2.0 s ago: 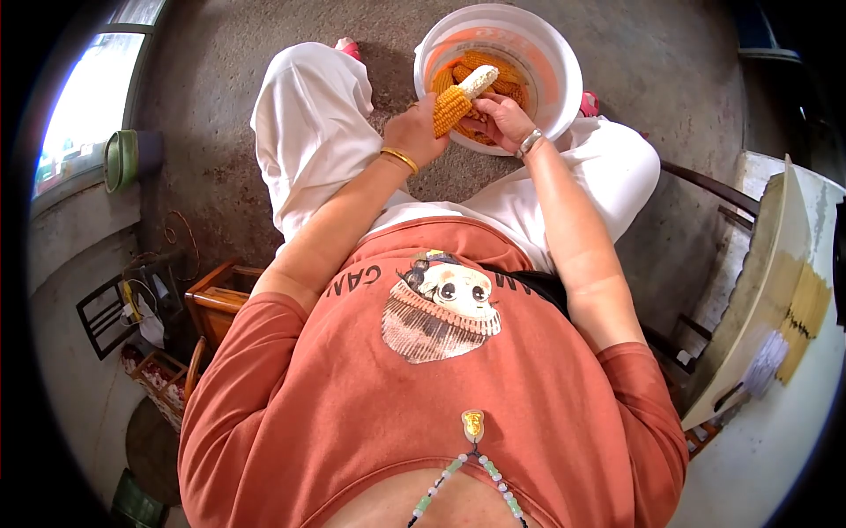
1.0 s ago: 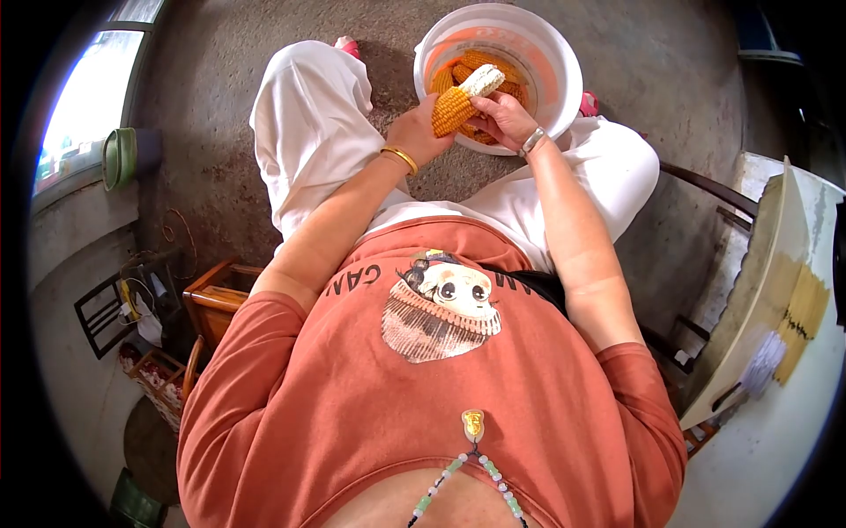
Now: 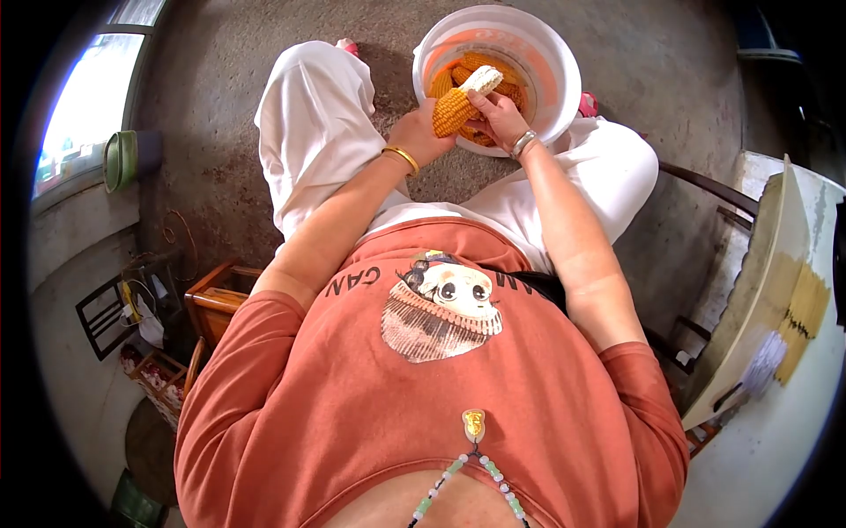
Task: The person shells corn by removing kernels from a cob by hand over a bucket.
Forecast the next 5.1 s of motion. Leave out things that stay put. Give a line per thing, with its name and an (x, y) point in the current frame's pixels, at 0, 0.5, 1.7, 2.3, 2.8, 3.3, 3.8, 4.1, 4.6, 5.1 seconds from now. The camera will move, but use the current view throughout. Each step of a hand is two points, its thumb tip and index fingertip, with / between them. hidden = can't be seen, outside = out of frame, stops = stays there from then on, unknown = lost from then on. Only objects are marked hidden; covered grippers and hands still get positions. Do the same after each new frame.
left hand: (456, 135)/(441, 107) (452, 135)/(442, 111) (442, 130)/(432, 98) (439, 135)/(432, 98) (439, 136)/(433, 97) (439, 138)/(432, 98) (446, 130)/(431, 94) (452, 129)/(436, 93) stops

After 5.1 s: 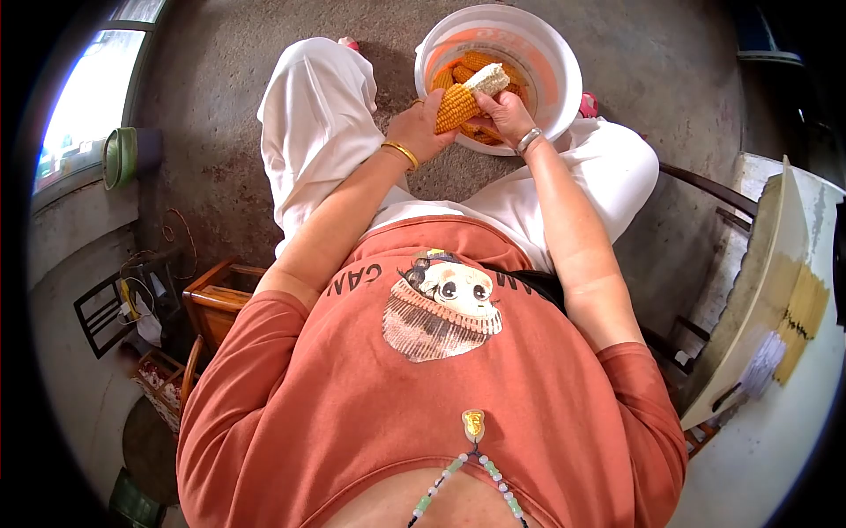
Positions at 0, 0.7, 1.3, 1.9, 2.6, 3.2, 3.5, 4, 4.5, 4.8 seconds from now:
right hand: (477, 92)/(468, 90) (476, 88)/(468, 92) (481, 90)/(476, 98) (483, 95)/(480, 91) (480, 95)/(482, 91) (525, 73)/(530, 71) (495, 77)/(484, 84) (472, 92)/(471, 89) (473, 93)/(470, 86) (471, 93)/(471, 92)

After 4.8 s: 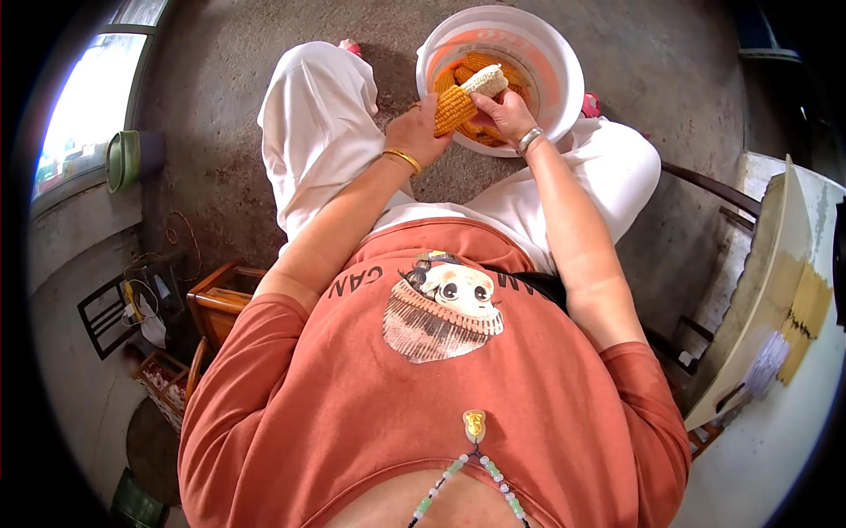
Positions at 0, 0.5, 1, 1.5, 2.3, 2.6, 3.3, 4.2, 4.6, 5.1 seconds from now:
right hand: (472, 95)/(472, 94) (478, 98)/(486, 102) (478, 99)/(479, 106) (490, 86)/(490, 85) (475, 95)/(476, 94) (478, 95)/(477, 91) (476, 93)/(472, 87) (476, 98)/(492, 104) (476, 99)/(481, 104) (486, 93)/(492, 105)

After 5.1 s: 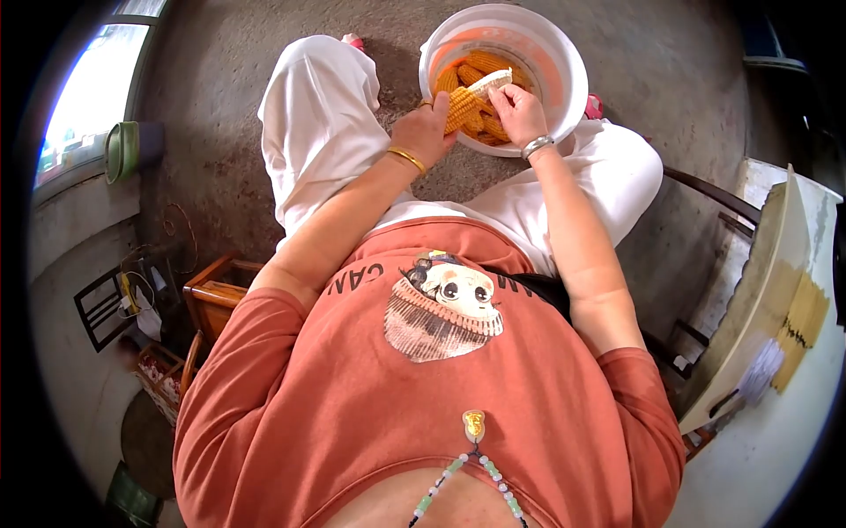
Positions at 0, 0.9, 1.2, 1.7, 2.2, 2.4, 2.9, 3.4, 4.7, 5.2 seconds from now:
right hand: (489, 92)/(495, 104) (504, 81)/(503, 88) (513, 89)/(502, 88) (513, 98)/(505, 81) (484, 90)/(484, 86) (476, 94)/(481, 88) (482, 98)/(480, 86) stops

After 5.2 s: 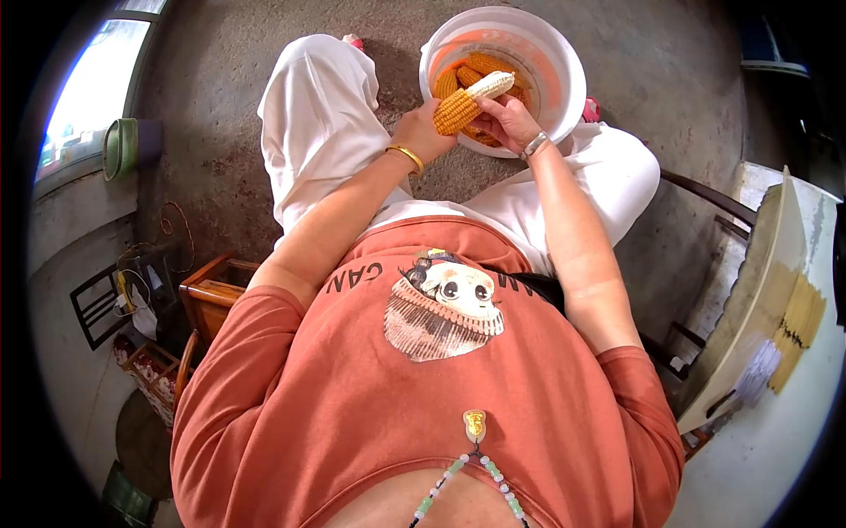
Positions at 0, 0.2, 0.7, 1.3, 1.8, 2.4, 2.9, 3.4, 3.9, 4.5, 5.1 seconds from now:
left hand: (456, 132)/(445, 107) (453, 132)/(444, 105) (449, 130)/(442, 102) (447, 134)/(444, 95) (447, 128)/(443, 98) (443, 132)/(438, 92) (441, 134)/(439, 95) (440, 134)/(438, 94) (441, 131)/(436, 93) (439, 132)/(439, 94) (461, 132)/(441, 100)

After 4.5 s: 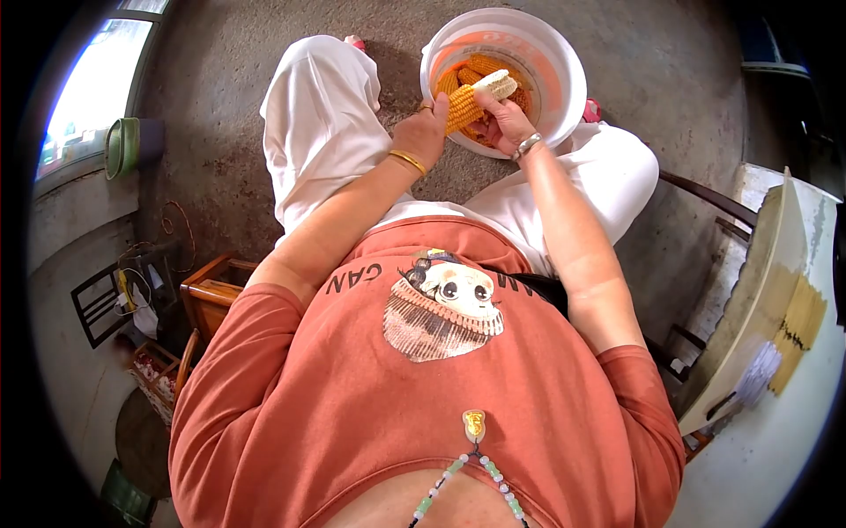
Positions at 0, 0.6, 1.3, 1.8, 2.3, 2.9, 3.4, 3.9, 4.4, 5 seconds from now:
left hand: (440, 134)/(440, 96) (462, 133)/(442, 102) stops

